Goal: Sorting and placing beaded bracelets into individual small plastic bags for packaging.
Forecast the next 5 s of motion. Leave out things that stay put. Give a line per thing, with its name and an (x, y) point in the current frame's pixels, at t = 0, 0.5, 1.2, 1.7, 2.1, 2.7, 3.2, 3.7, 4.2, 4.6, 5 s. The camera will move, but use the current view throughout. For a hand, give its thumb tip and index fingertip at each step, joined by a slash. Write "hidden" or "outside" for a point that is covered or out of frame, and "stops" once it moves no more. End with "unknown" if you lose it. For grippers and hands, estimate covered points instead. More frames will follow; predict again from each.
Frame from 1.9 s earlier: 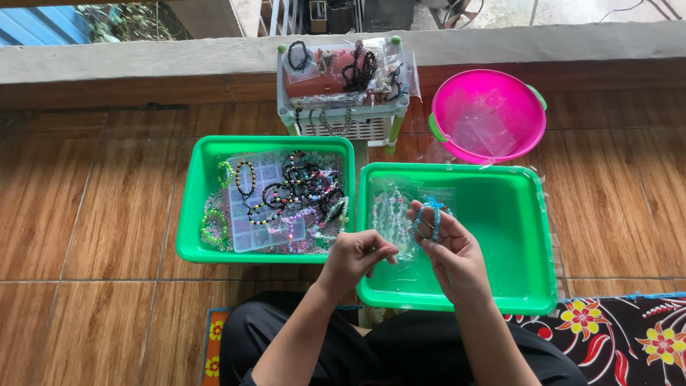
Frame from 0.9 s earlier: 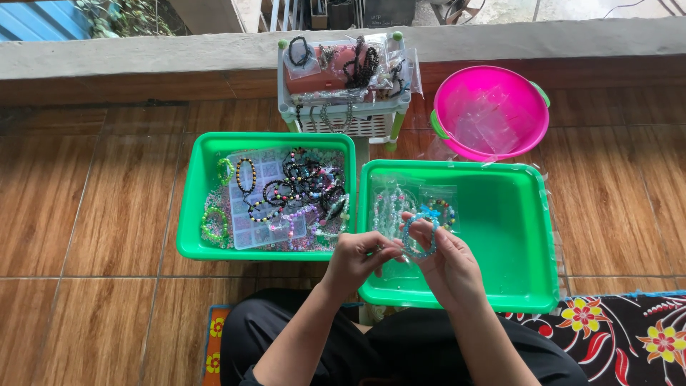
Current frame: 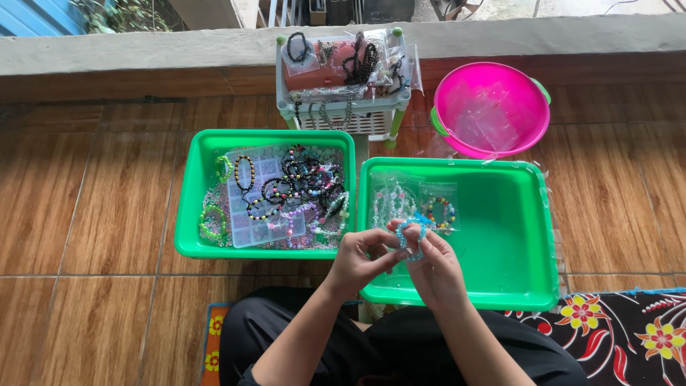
light blue beaded bracelet with star charm: (412, 237) (416, 239) (414, 245) (411, 240) (409, 240) (408, 241) (412, 248) (412, 262) (404, 257) (397, 261) (392, 258)
small clear plastic bag: (405, 255) (402, 258) (402, 258) (398, 252) (398, 252) (399, 254) (399, 259) (397, 265) (391, 261) (387, 264) (383, 265)
left hand: (405, 256)/(402, 249) (397, 252)/(394, 245) (401, 257)/(398, 246) (394, 249)/(392, 237) (394, 248)/(391, 234) (399, 253)/(395, 238) (397, 260)/(394, 240) (396, 246)/(396, 264) (393, 242)/(391, 256) (395, 241)/(394, 257) (392, 237)/(391, 251)
right hand: (423, 239)/(405, 231) (429, 237)/(438, 215) (417, 247)/(430, 230) (426, 254)/(436, 228) (435, 239)/(441, 224) (425, 246)/(436, 229) (416, 266)/(413, 222) (420, 271)/(415, 252) (412, 273)/(408, 245) (407, 269)/(398, 248) (403, 263)/(400, 248)

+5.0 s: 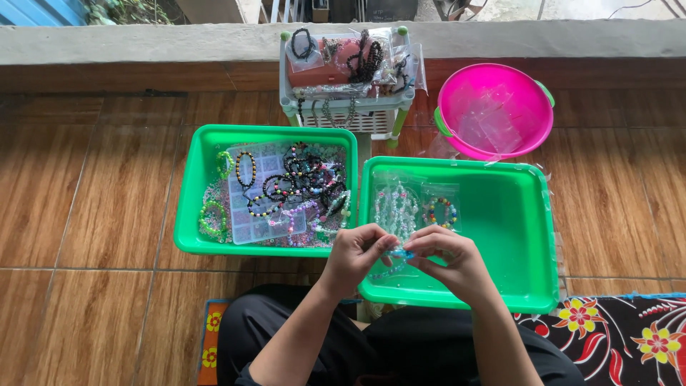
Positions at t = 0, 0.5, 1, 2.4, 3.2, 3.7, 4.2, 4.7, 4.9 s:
light blue beaded bracelet with star charm: (397, 258) (394, 263) (385, 274) (377, 272) (389, 267) (403, 270) (403, 258) (403, 255) (400, 253)
small clear plastic bag: (388, 266) (387, 269) (385, 273) (378, 271) (389, 269) (403, 264) (403, 254) (403, 250) (400, 249)
left hand: (398, 238)/(396, 252) (399, 240)/(399, 253) (400, 240)/(399, 255) (395, 240)/(394, 247) (399, 260)/(401, 250) (405, 253)/(403, 244) (400, 248)/(403, 242) (400, 244)/(403, 239) (406, 255)/(403, 238)
right hand: (408, 264)/(405, 249) (405, 261)/(401, 254) (401, 272)/(386, 265) (395, 282)/(386, 255) (416, 268)/(404, 261) (419, 252)/(425, 231) (416, 250)/(415, 243) (420, 243)/(414, 238) (420, 244)/(413, 237)

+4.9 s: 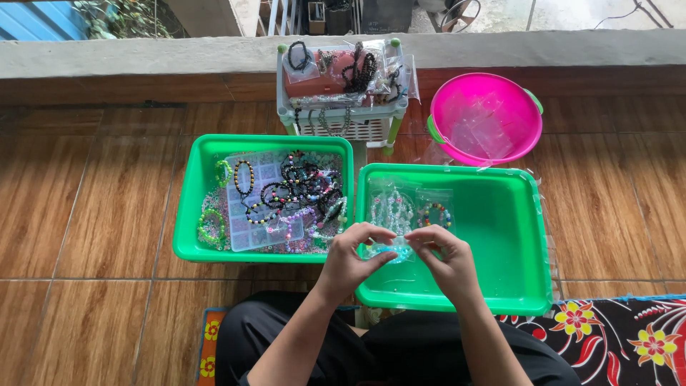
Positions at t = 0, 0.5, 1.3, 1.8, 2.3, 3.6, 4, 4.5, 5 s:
light blue beaded bracelet with star charm: (393, 253) (395, 262) (408, 236) (409, 235) (404, 231) (405, 221) (407, 224) (408, 235) (432, 228)
small clear plastic bag: (393, 250) (395, 258) (407, 238) (408, 237) (404, 234) (404, 225) (406, 229) (408, 237) (431, 228)
thin clear adhesive backing strip: hidden (399, 248) (428, 205) (439, 167) (443, 173) hidden hidden hidden hidden
left hand: (399, 255)/(396, 239) (396, 251)/(395, 247) (391, 242)/(388, 247) (392, 241)/(389, 247) (390, 240)/(387, 245) (389, 241)/(391, 248) (397, 246)/(394, 253) (387, 245)/(383, 251) (388, 242)/(381, 216)
right hand: (413, 245)/(406, 238) (405, 253)/(404, 247) (444, 203)/(437, 197) (449, 170)/(445, 163) (446, 176)/(446, 172) (392, 248)/(395, 238) (397, 248)/(413, 241) (430, 223)/(445, 209) (441, 236)/(438, 220)

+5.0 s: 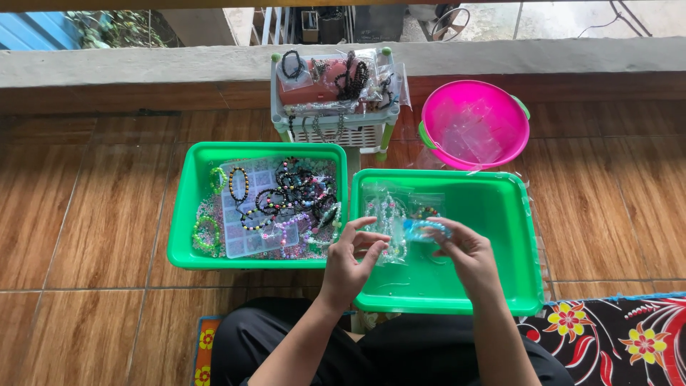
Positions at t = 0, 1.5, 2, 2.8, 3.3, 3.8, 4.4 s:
small clear plastic bag: hidden hidden hidden (487, 104) (378, 258) (369, 296) (361, 279)
left hand: (383, 243)/(377, 218) (331, 237)/(332, 223) (383, 223)/(391, 214) (381, 231)/(386, 222) (380, 266)/(365, 269) (365, 309)/(356, 291) (357, 294)/(352, 283)
right hand: (435, 237)/(432, 222) (358, 268)/(351, 235) (468, 149)/(461, 132) (504, 104)/(507, 93) (392, 264)/(398, 260) (380, 303)/(387, 283) (365, 283)/(366, 281)

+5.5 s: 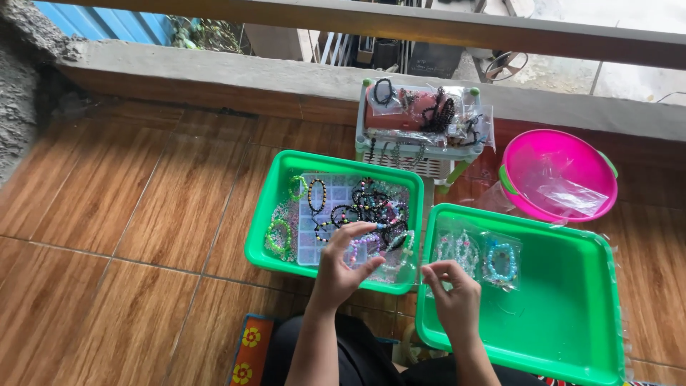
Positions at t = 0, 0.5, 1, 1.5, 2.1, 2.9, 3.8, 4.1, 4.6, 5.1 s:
small clear plastic bag: (405, 268) (361, 243) (333, 221) (327, 215) (337, 218) (432, 297) (482, 298) (492, 301) (484, 319) (485, 316)
black beaded bracelet: hidden hidden (389, 217) (382, 218) (402, 198) (455, 269) (503, 294) (505, 294) (520, 306) (518, 300)
left hand: (386, 261)/(374, 228) (360, 240)/(356, 238) (315, 219)/(320, 220) (312, 218)/(318, 219) (328, 225)/(323, 211) (433, 295)/(425, 298) (489, 303)/(486, 309) (488, 302)/(482, 313) (482, 312)/(478, 313) (483, 313)/(479, 324)
right hand: (422, 272)/(426, 272) (392, 227)/(391, 233) (397, 215)/(390, 212) (386, 216)/(386, 209) (426, 175)/(404, 185) (452, 284)/(445, 262) (503, 279)/(490, 274) (514, 281)/(489, 272) (507, 309)/(501, 303) (509, 301)/(502, 297)

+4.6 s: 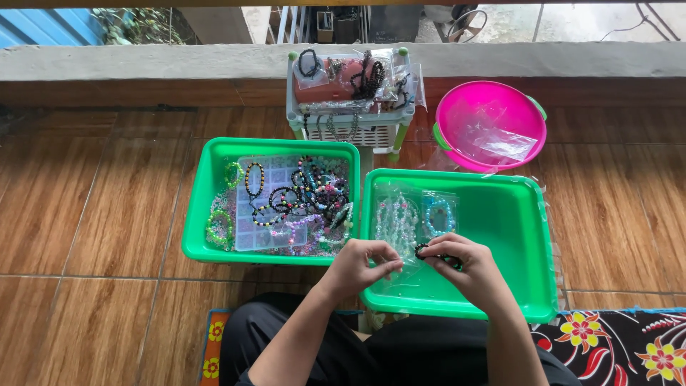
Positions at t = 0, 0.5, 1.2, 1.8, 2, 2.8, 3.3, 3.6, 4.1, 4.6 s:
small clear plastic bag: (403, 272) (405, 270) (404, 273) (400, 276) (398, 284) (395, 288) (390, 292) (391, 293) stops
black beaded bracelet: (437, 255) (435, 250) (433, 262) (432, 270) (429, 274) (414, 271) (406, 263) (406, 265) (407, 274) (403, 276)
left hand: (401, 266)/(398, 268) (402, 267)/(399, 278) (404, 274)/(396, 281) (403, 277)/(390, 288) (403, 284)/(397, 289) (406, 279)/(400, 291) (403, 275)/(393, 283) (403, 273)/(396, 284) (405, 273)/(399, 289) (405, 272)/(401, 284)
right hand: (426, 261)/(421, 256) (427, 252)/(421, 250) (426, 269)/(420, 260) (427, 274)/(418, 269) (423, 282)/(420, 265) (418, 281)/(412, 276) (428, 270)/(424, 264) (426, 265)/(423, 260) (421, 275)/(413, 262) (419, 270)/(414, 261)

